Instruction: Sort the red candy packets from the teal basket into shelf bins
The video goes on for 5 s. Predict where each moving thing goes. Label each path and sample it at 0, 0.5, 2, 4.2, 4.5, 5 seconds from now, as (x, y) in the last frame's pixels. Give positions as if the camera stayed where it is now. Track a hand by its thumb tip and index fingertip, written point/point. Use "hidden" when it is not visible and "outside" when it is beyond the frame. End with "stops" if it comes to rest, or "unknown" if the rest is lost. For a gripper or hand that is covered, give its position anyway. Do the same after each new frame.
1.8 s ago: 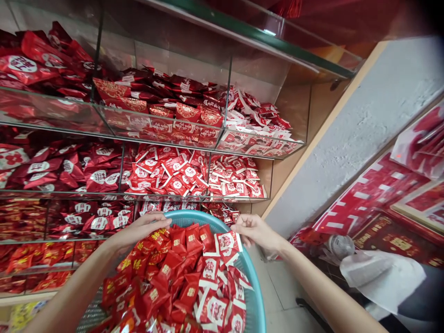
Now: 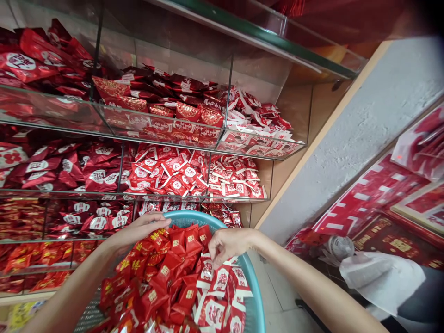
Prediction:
teal plastic basket: (173, 282) (174, 277) (173, 281) (174, 279) (174, 277) (177, 271)
red candy packet with white edges: hidden hidden (235, 194) (209, 310) (213, 312) hidden
right hand: (215, 274)/(218, 267) (219, 241)/(221, 238) (246, 190)/(246, 192) outside/(217, 328) (227, 227)/(225, 223) (223, 177)/(220, 177)

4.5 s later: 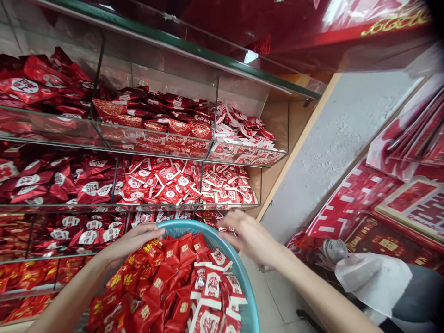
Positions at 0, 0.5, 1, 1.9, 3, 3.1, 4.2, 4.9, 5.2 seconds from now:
teal plastic basket: (168, 288) (170, 282) (169, 284) (167, 299) (165, 302) (165, 302) (170, 283) (170, 283) (169, 287)
red candy packet with white edges: hidden hidden (227, 175) (226, 267) hidden hidden hidden hidden hidden
right hand: (219, 233)/(217, 230) (215, 185)/(213, 185) (233, 177)/(234, 183) (240, 261)/(241, 272) (201, 294)/(196, 295) (201, 295)/(197, 293) (205, 186)/(211, 177) (208, 187)/(213, 177) (213, 182)/(216, 175)

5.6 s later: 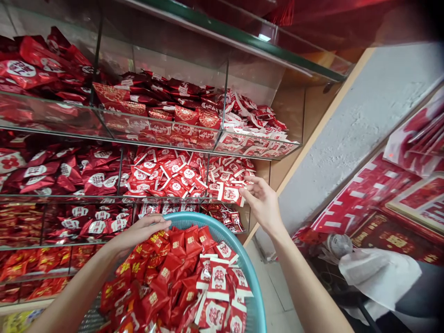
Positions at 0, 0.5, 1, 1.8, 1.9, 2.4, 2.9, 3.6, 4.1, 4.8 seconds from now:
red candy packet with white edges: (232, 194) (228, 232) (225, 246) (223, 306) (223, 306) (222, 313) stops
red candy packet with white edges: hidden hidden hidden hidden hidden hidden hidden (223, 179) (203, 223) (175, 230)
right hand: (243, 188)/(244, 179) (238, 219)/(239, 207) (232, 228)/(230, 220) (221, 284)/(215, 283) (222, 284)/(217, 285) (221, 286)/(221, 284) (215, 193)/(214, 177) (213, 187)/(214, 172) (201, 235)/(202, 209) (171, 241)/(177, 215)

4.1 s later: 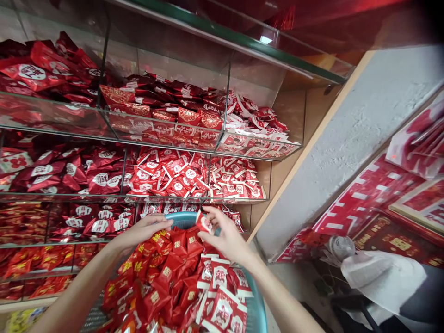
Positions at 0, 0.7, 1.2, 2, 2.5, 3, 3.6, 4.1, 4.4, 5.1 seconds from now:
teal plastic basket: (177, 283) (177, 282) (177, 283) (177, 281) (176, 281) (176, 281) (183, 285) (257, 297) (277, 297) (278, 286)
red candy packet with white edges: (223, 312) (222, 312) (221, 312) (221, 310) (222, 310) (223, 308) (232, 316) hidden hidden hidden
red candy packet with white edges: (205, 223) (177, 229) (177, 231) (219, 239) (235, 256) (236, 259) (244, 263) hidden hidden hidden
left hand: (174, 222)/(173, 232) (173, 229)/(171, 236) (172, 231)/(170, 237) (173, 218)/(171, 233) (174, 219)/(171, 233) (175, 218)/(172, 231) (177, 216)/(175, 218) (218, 231)/(216, 235) (233, 247)/(231, 251) (232, 240)/(228, 247)
right hand: (202, 234)/(203, 209) (173, 240)/(178, 214) (172, 231)/(179, 233) (216, 232)/(218, 234) (237, 249)/(235, 244) (244, 251)/(244, 242) unknown

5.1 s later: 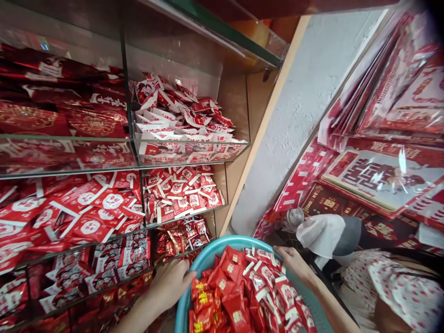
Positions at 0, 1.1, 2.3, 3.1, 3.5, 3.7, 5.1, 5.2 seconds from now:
teal plastic basket: (248, 296) (253, 284) (264, 293) (273, 266) (275, 262) (276, 270) outside outside
red candy packet with white edges: hidden (214, 182) (287, 251) (301, 239) (302, 235) (305, 243) hidden hidden
left hand: (193, 268)/(190, 277) (207, 183)/(207, 184) (281, 240)/(280, 242) (295, 231)/(297, 233) (294, 227)/(296, 226) (299, 238)/(300, 236) (247, 292)/(244, 288) (240, 296)/(237, 292)
right hand: (273, 246)/(275, 260) (277, 239)/(281, 250) (287, 235)/(291, 247) (292, 217)/(297, 227) (289, 214)/(293, 225) (292, 219)/(295, 231) (236, 259)/(237, 272) (228, 262)/(230, 275)

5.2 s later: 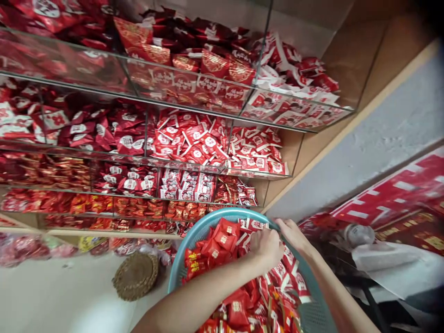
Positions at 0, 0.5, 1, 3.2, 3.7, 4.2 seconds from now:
teal plastic basket: (244, 279) (240, 285) (242, 292) outside outside (113, 324)
left hand: (281, 242)/(276, 241) (268, 237)/(265, 237) (264, 240)/(265, 241) outside outside unknown
right hand: (274, 218)/(272, 229) (259, 214)/(258, 225) (254, 217)/(253, 226) (150, 266)/(155, 267) (154, 259)/(159, 262) (151, 250)/(157, 251)

